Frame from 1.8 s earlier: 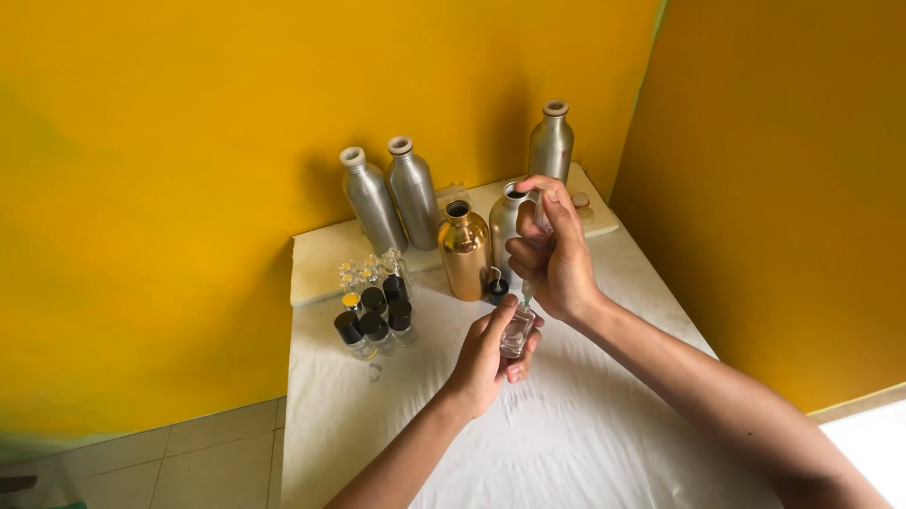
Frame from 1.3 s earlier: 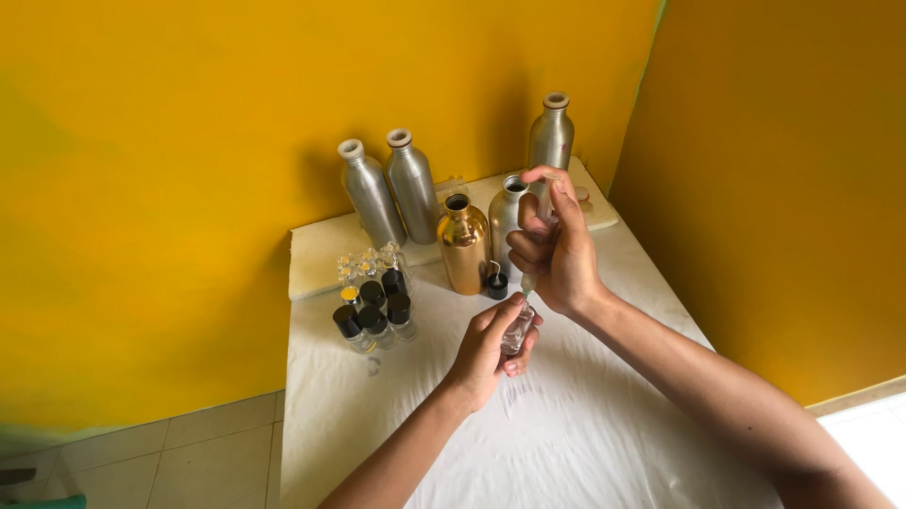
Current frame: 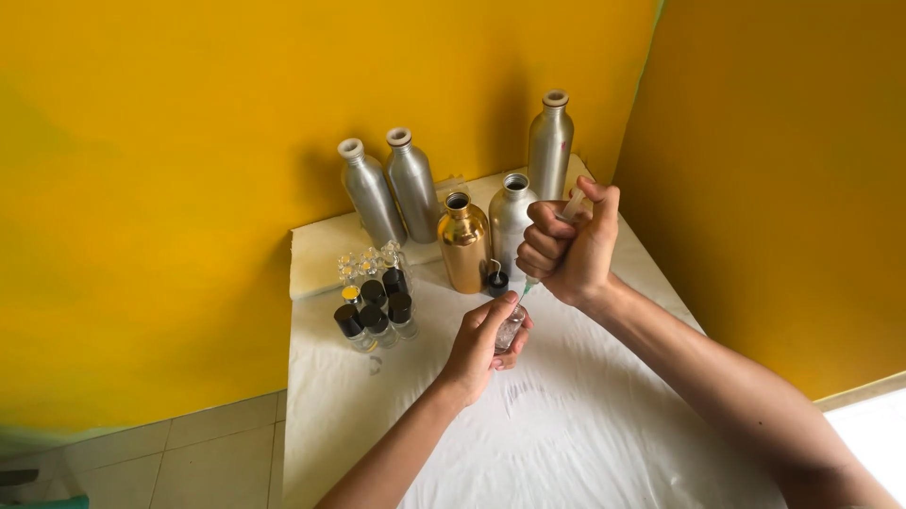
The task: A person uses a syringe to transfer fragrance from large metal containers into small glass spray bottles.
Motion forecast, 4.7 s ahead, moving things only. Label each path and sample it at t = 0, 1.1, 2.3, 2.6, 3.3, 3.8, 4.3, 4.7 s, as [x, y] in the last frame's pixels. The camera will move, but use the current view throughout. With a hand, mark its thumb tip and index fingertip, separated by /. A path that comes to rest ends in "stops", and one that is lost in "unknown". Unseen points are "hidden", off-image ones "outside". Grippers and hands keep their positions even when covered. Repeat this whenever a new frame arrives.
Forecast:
small clear glass bottle: [510, 328] [522, 312] [509, 316] [499, 321] stops
clear plastic syringe: [555, 236] [541, 213] [532, 223] [524, 242] [515, 243] [514, 259] [522, 256] [542, 197]
left hand: [513, 295]/[527, 323] [515, 289]/[539, 292] [504, 290]/[529, 299] [496, 292]/[519, 313] stops
right hand: [587, 180]/[578, 232] [554, 188]/[533, 164] [551, 170]/[532, 178] [558, 187]/[534, 219] [533, 193]/[514, 214] [516, 243]/[506, 235] [541, 222]/[520, 226] [571, 159]/[545, 165]

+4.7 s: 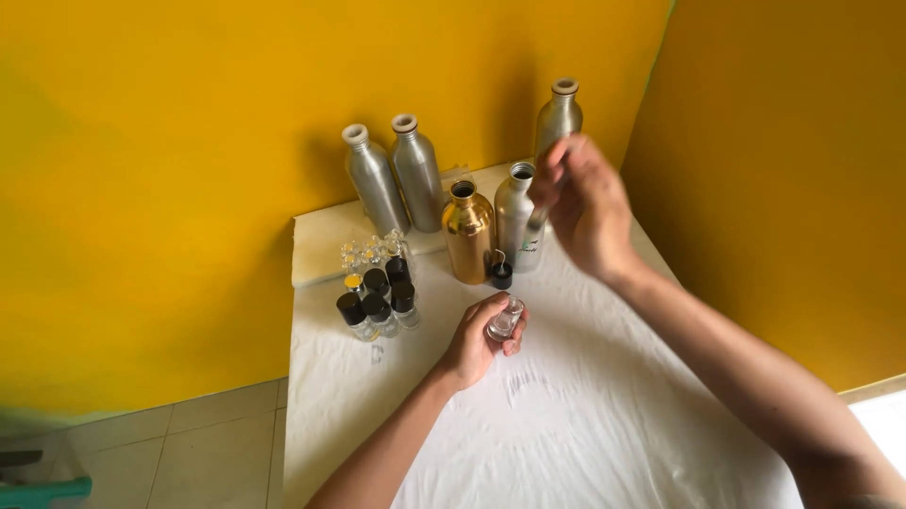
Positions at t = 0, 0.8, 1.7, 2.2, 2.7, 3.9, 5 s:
clear plastic syringe: [548, 191] [529, 143] [522, 147] [524, 142] stops
right hand: [579, 153]/[552, 159] [538, 112]/[514, 124] [529, 116]/[506, 134] [531, 113]/[508, 130] [534, 110]/[511, 126] [530, 110]/[503, 123] [530, 118]/[516, 120]

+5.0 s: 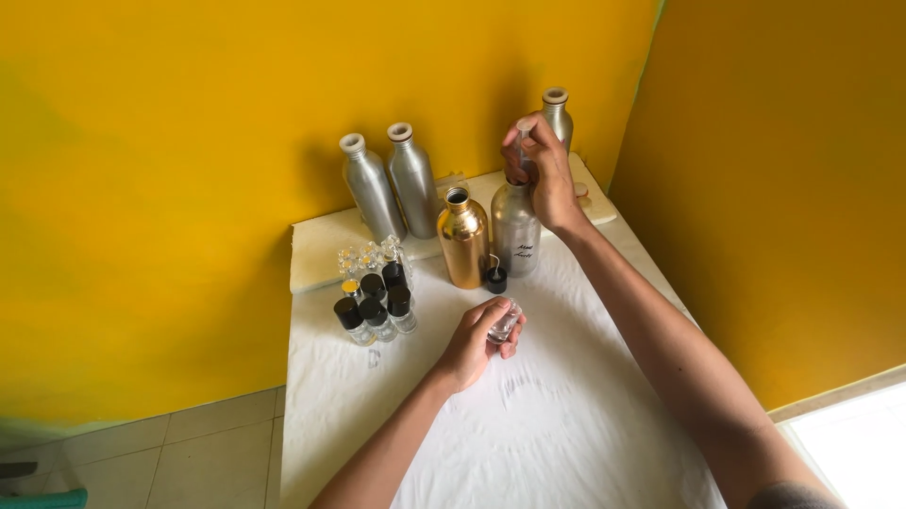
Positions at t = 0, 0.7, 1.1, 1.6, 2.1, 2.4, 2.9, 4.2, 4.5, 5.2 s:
clear plastic syringe: [522, 153] [524, 147] [532, 141] [542, 136] [554, 129] [549, 130] [561, 128] [586, 124] [586, 129] [644, 139]
right hand: [525, 134]/[511, 135] [521, 159]/[507, 139] [534, 125]/[510, 124] [559, 107]/[527, 108] [583, 98]/[541, 111] [575, 99]/[535, 95] [587, 103]/[549, 105] [609, 98]/[584, 107] [613, 100]/[585, 117] [734, 97]/[672, 155]

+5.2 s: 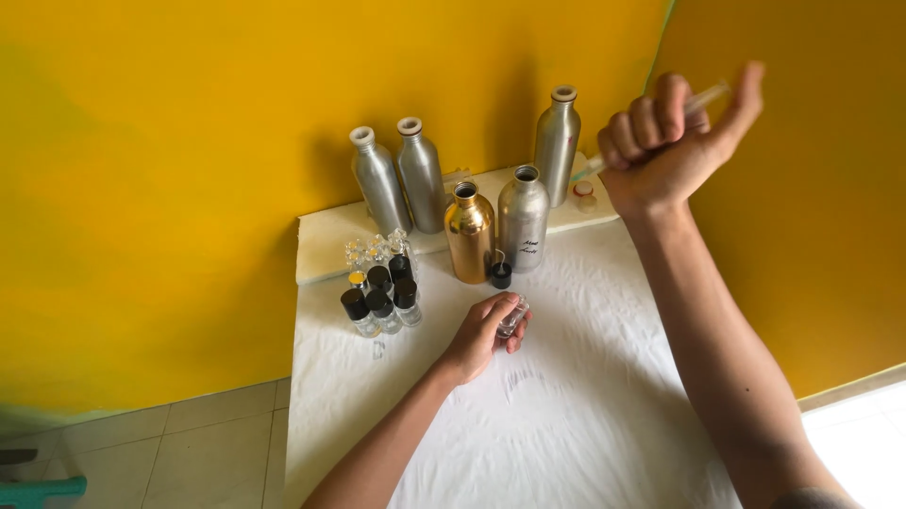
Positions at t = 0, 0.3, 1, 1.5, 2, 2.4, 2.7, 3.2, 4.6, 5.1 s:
clear plastic syringe: [654, 130] [582, 199] [560, 231] [558, 235] [528, 247] [550, 242] [555, 239] [549, 244] [531, 244] [540, 246]
left hand: [514, 300]/[526, 321] [512, 295]/[525, 313] [512, 296]/[523, 313] [514, 300]/[522, 317] [513, 297]/[522, 318] [514, 301]/[521, 322] [511, 301]/[521, 319] [538, 321]/[530, 300] [492, 290]/[533, 301] [500, 296]/[543, 306]
right hand: [746, 87]/[681, 146] [620, 143]/[607, 206] [596, 169]/[589, 222] [591, 174]/[586, 227] [549, 190]/[537, 243] [575, 188]/[572, 234] [582, 186]/[581, 227] [568, 196]/[571, 230] [539, 219]/[517, 224] [548, 202]/[519, 215]

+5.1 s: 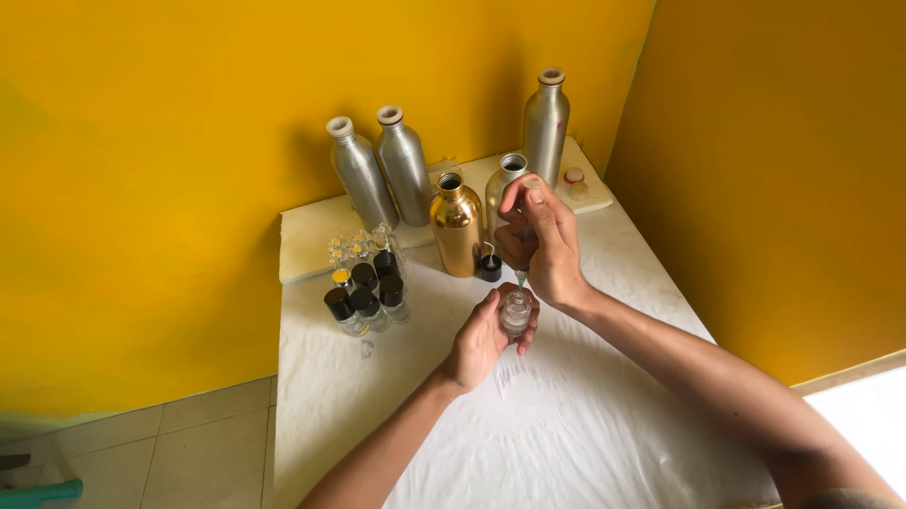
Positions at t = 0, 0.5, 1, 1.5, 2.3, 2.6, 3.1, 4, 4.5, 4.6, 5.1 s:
small clear glass bottle: [515, 312] [514, 315] [505, 311] [496, 301] stops
clear plastic syringe: [528, 238] [534, 230] [519, 229] [570, 148] [529, 124] [527, 126] [529, 138] [523, 127] [551, 98] [555, 93] [572, 118]
left hand: [490, 290]/[534, 299] [502, 295]/[535, 306] [494, 288]/[526, 300] [481, 276]/[515, 294] [486, 281]/[513, 301] [483, 279]/[511, 294] [484, 278]/[513, 295] [483, 277]/[512, 295] [484, 281]/[509, 301] stops
right hand: [535, 191]/[506, 206] [550, 187]/[520, 203] [532, 185]/[526, 199] [618, 110]/[593, 136] [532, 107]/[524, 114] [526, 110]/[526, 125] [535, 114]/[519, 129] [534, 96]/[503, 111] [578, 54]/[545, 66] [579, 54]/[550, 68] [634, 64]/[584, 137]

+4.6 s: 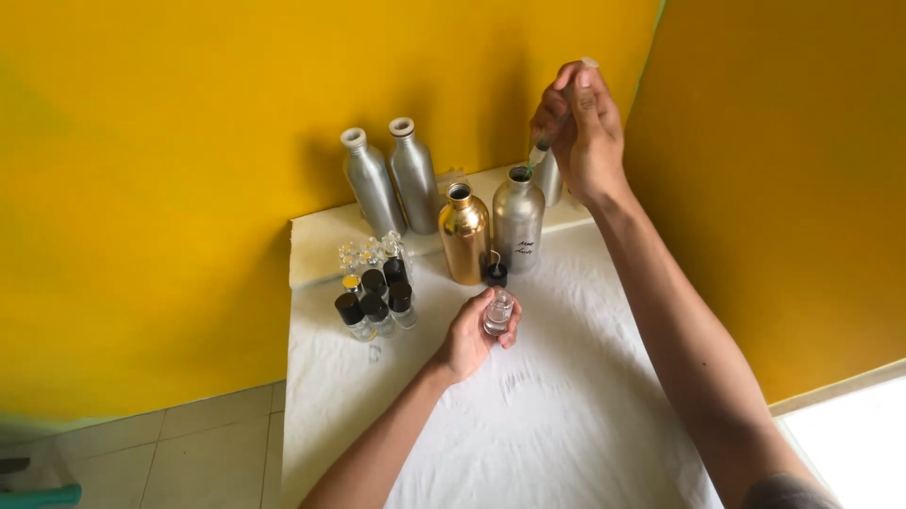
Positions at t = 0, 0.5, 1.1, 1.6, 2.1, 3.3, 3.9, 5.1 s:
clear plastic syringe: [562, 113] [579, 138] [536, 219] [520, 250] [520, 246] [526, 208] [463, 140] [465, 164]
right hand: [585, 77]/[557, 89] [639, 90]/[590, 156] [552, 167]/[554, 220] [529, 198]/[536, 248] [529, 198]/[537, 238] [548, 147]/[532, 202] [465, 127]/[440, 128] [472, 134]/[441, 153]

